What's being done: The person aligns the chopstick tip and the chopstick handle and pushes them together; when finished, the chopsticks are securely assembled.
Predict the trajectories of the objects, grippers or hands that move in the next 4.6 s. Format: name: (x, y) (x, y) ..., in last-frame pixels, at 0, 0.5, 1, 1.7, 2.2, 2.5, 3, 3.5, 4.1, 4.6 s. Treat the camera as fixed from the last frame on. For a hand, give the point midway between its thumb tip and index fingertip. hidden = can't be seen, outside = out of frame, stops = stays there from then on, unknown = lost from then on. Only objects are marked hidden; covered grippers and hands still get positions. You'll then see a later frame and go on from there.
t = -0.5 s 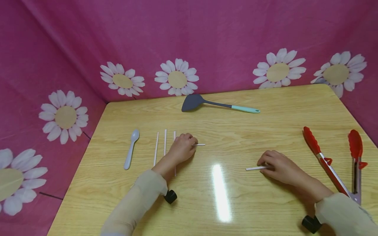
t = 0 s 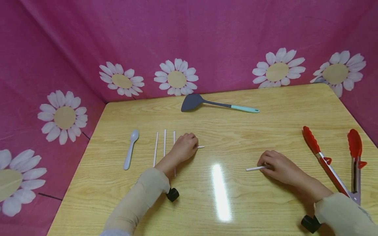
white chopstick tip: (193, 148) (194, 146) (199, 145) (209, 145) stops
white chopstick handle: (258, 168) (257, 158) (247, 147) (235, 143) (233, 143) stops
left hand: (199, 146) (201, 144) (206, 144) (215, 144) (214, 144) (214, 144) (215, 144) stops
right hand: (258, 166) (257, 158) (249, 147) (237, 142) (234, 142) stops

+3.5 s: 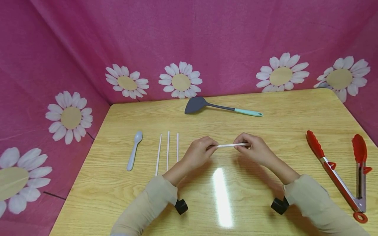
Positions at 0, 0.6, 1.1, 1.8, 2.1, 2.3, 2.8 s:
white chopstick tip: (211, 147) (211, 148) (213, 147) (208, 149) (196, 146) (191, 149) (187, 161)
white chopstick handle: (234, 145) (234, 146) (236, 144) (230, 148) (217, 141) (200, 130) (190, 138)
left hand: (219, 146) (220, 147) (221, 147) (212, 148) (202, 145) (199, 142) (192, 147)
right hand: (235, 144) (235, 146) (236, 144) (240, 146) (247, 146) (249, 147) (250, 148)

